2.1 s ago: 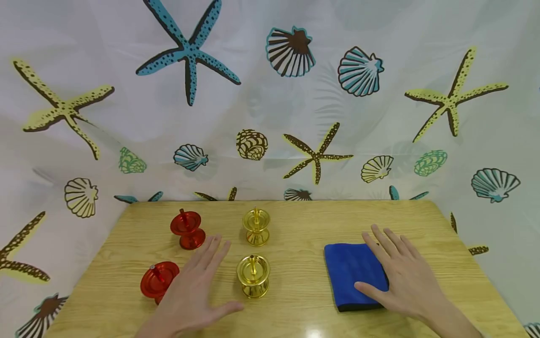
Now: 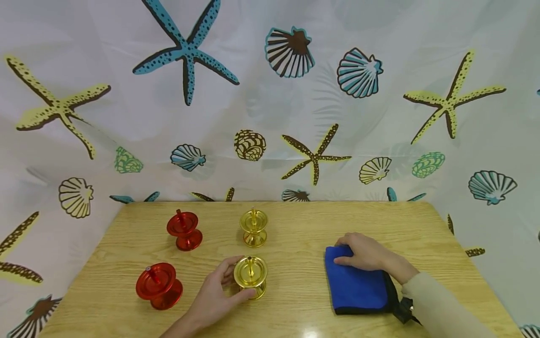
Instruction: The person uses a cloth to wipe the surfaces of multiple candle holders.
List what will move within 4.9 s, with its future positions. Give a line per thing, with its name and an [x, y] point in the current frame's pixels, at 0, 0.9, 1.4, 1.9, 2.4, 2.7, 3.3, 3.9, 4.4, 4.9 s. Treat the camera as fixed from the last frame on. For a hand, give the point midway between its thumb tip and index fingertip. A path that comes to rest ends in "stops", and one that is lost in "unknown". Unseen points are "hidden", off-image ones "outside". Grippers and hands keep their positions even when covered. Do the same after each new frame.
gold candle holder: [251, 276] [255, 274] [252, 266] [260, 264] [273, 266] [280, 267] [287, 271] [290, 275] [288, 279] [285, 281]
blue cloth with black trim: [358, 282] [364, 284] [357, 278] [347, 274] [334, 270] [327, 274] [327, 284] [327, 292] [314, 280] [316, 260]
left hand: [240, 262] [246, 260] [245, 255] [252, 252] [266, 252] [273, 255] [279, 260] [283, 264] [283, 267] [283, 269]
right hand: [314, 246] [326, 245] [329, 240] [325, 238] [317, 237] [309, 241] [300, 246] [290, 249] [284, 263] [282, 273]

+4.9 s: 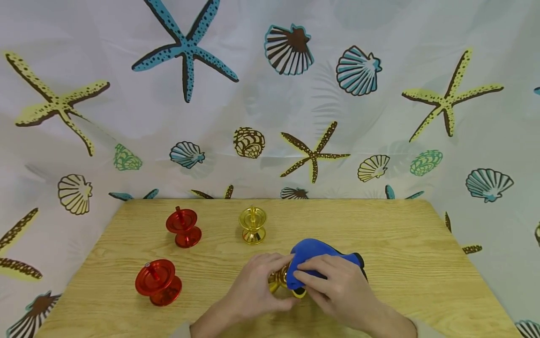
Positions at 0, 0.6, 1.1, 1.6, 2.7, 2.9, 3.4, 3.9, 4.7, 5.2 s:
blue cloth with black trim: [315, 256] [317, 289] [311, 278] [306, 266] [306, 277] [305, 274] [320, 297] [313, 280] [323, 275] [314, 284]
left hand: [282, 266] [282, 264] [282, 266] [283, 265] [281, 263] [282, 262] [282, 264] [281, 263] [277, 255] [282, 255]
right hand: [281, 270] [285, 253] [283, 264] [288, 269] [284, 264] [282, 259] [285, 252] [290, 256] [306, 249] [291, 256]

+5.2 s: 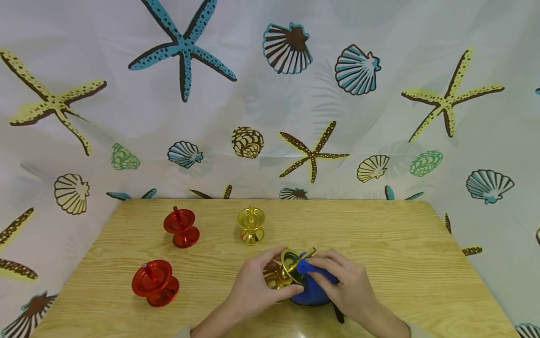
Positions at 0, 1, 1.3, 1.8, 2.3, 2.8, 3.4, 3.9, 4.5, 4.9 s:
gold candle holder: [283, 270] [281, 272] [281, 272] [281, 274] [280, 278] [281, 280] [284, 282] [282, 280] [283, 281] [282, 275]
blue cloth with black trim: [312, 285] [310, 299] [308, 291] [306, 284] [307, 298] [308, 290] [318, 282] [307, 287] [311, 302] [316, 295]
left hand: [279, 256] [273, 258] [272, 257] [272, 257] [271, 261] [273, 263] [272, 266] [271, 263] [272, 264] [271, 257]
right hand: [289, 257] [279, 258] [281, 262] [287, 263] [279, 265] [287, 267] [299, 253] [283, 265] [283, 267] [295, 260]

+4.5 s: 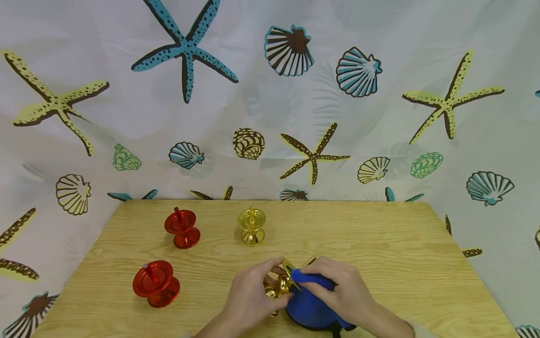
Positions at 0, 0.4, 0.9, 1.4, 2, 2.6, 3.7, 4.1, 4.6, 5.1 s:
gold candle holder: [284, 282] [283, 276] [281, 265] [287, 267] [289, 267] [287, 268] [289, 268] [290, 270] [288, 277] [289, 277]
blue cloth with black trim: [312, 303] [317, 296] [315, 283] [312, 286] [313, 288] [310, 293] [312, 290] [311, 293] [312, 300] [311, 302]
left hand: [273, 265] [272, 258] [267, 246] [273, 248] [275, 250] [274, 252] [274, 250] [276, 253] [276, 258] [277, 260]
right hand: [284, 268] [296, 261] [300, 258] [294, 257] [296, 255] [287, 255] [295, 257] [293, 259] [281, 257] [289, 262]

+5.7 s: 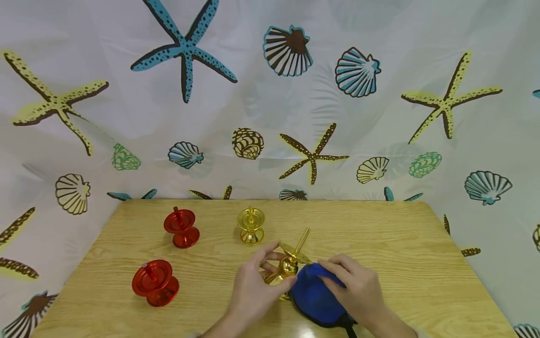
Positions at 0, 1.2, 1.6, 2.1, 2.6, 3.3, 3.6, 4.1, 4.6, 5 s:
gold candle holder: [289, 267] [292, 278] [299, 282] [303, 287] [299, 288] [289, 284] [293, 285] [300, 288] [296, 285] [290, 284]
blue cloth with black trim: [318, 295] [335, 286] [334, 286] [324, 274] [321, 272] [310, 262] [311, 270] [327, 283] [320, 275] [308, 262]
left hand: [274, 249] [274, 269] [282, 272] stops
right hand: [299, 258] [310, 243] [304, 242] [294, 254] [294, 268] [290, 285] [289, 271] [286, 264] [288, 268] [286, 282]

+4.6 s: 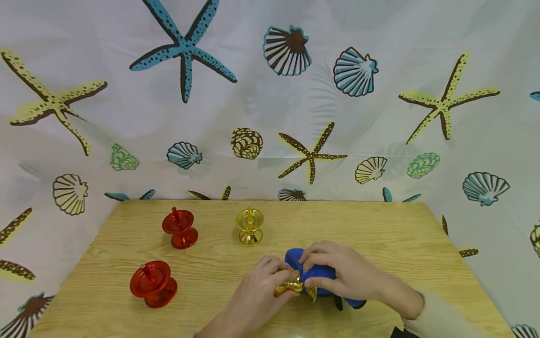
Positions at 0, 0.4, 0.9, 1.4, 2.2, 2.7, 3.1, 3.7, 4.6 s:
gold candle holder: [295, 285] [289, 284] [288, 281] [302, 290] [295, 280] [280, 258] [281, 248] [286, 252] [292, 261]
blue cloth with black trim: [320, 275] [308, 262] [306, 260] [334, 293] [334, 282] [322, 276] [313, 280] [310, 284] [320, 288]
left hand: [282, 275] [280, 275] [278, 273] [283, 279] [280, 271] [269, 251] [269, 242] [273, 243] [274, 240]
right hand: [287, 268] [285, 282] [284, 283] [285, 262] [299, 239] [302, 234] [300, 237] stops

